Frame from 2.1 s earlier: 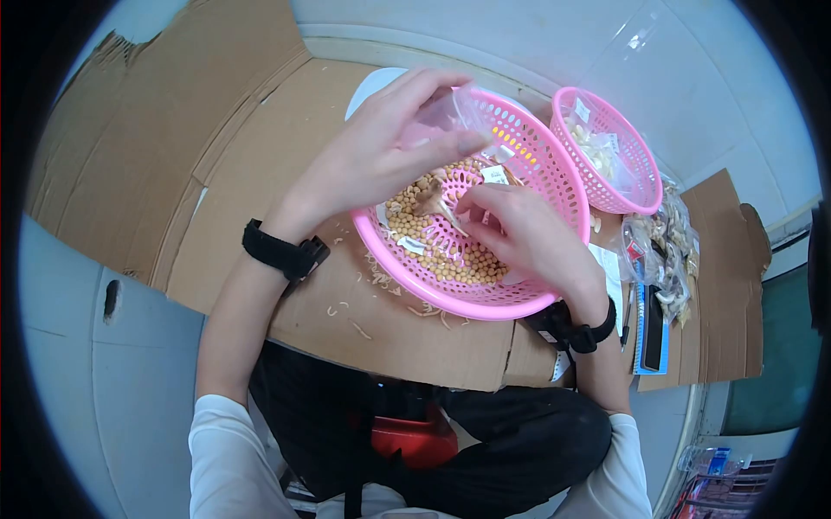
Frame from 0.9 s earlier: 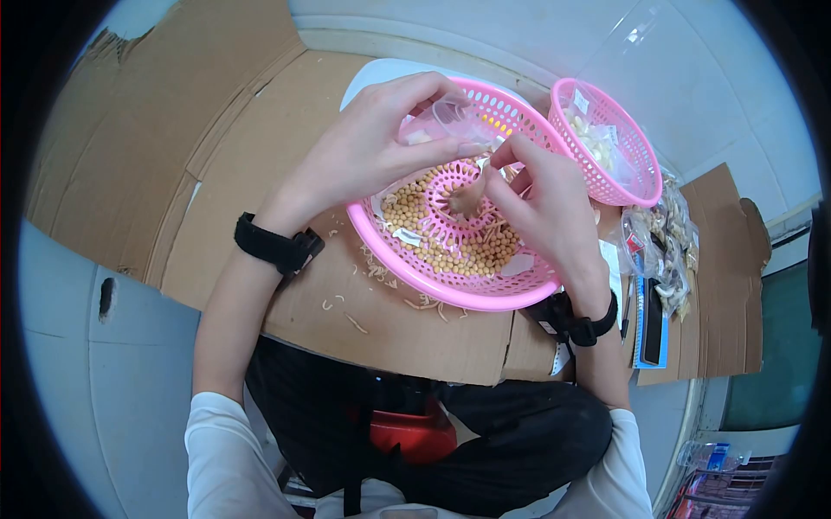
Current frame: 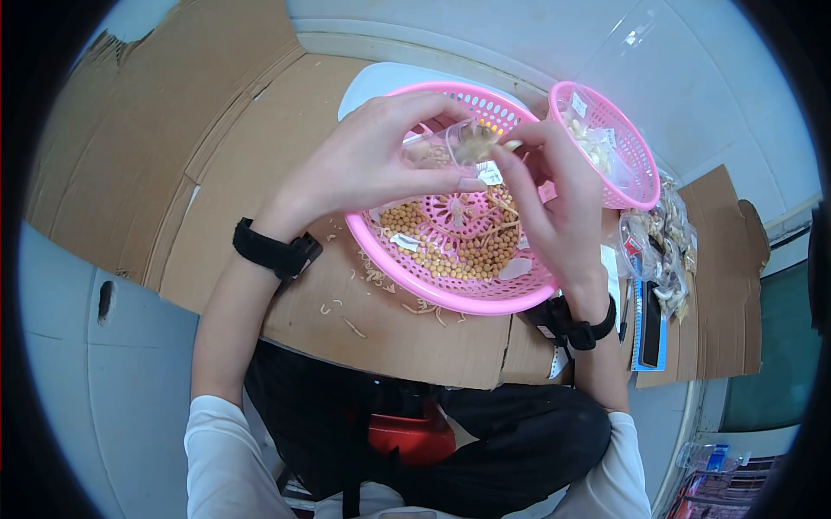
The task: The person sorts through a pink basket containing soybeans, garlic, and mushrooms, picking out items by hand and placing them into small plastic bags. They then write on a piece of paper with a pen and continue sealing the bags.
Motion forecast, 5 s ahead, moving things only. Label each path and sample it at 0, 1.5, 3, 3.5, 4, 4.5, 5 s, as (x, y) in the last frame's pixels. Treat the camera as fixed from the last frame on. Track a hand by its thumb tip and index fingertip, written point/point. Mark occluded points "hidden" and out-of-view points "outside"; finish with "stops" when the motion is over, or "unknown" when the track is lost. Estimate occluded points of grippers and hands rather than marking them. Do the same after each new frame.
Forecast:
dried mushroom: (480, 144) (469, 151) (436, 155) hidden hidden hidden hidden
thin brown dried root stick: hidden hidden hidden (496, 179) (502, 165) (502, 157) (518, 151)
right hand: (501, 153)/(510, 141) (507, 157)/(500, 142) (532, 160)/(522, 141) (512, 199)/(506, 183) (504, 168)/(500, 148) (508, 151)/(501, 142) (532, 141)/(552, 121)

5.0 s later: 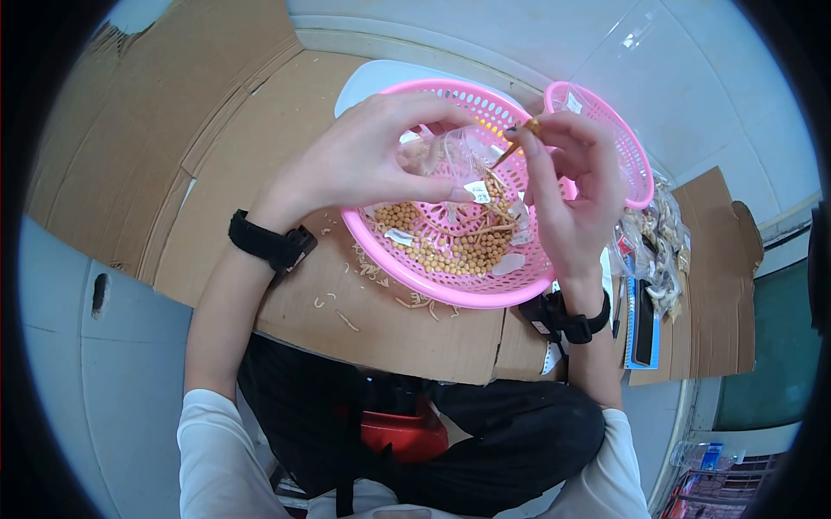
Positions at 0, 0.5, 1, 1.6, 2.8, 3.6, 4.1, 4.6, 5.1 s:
thin brown dried root stick: (513, 147) (485, 148) (485, 139) (458, 153) hidden hidden hidden hidden hidden
short dried root piece: hidden hidden hidden hidden hidden hidden hidden (481, 192) (490, 147)
right hand: (527, 137)/(547, 117) (502, 160)/(512, 154) (518, 153)/(530, 152) (491, 163)/(492, 154) (482, 187)/(462, 171) (534, 143)/(531, 135) (504, 195)/(499, 188) (498, 197)/(495, 189) (499, 160)/(506, 157)

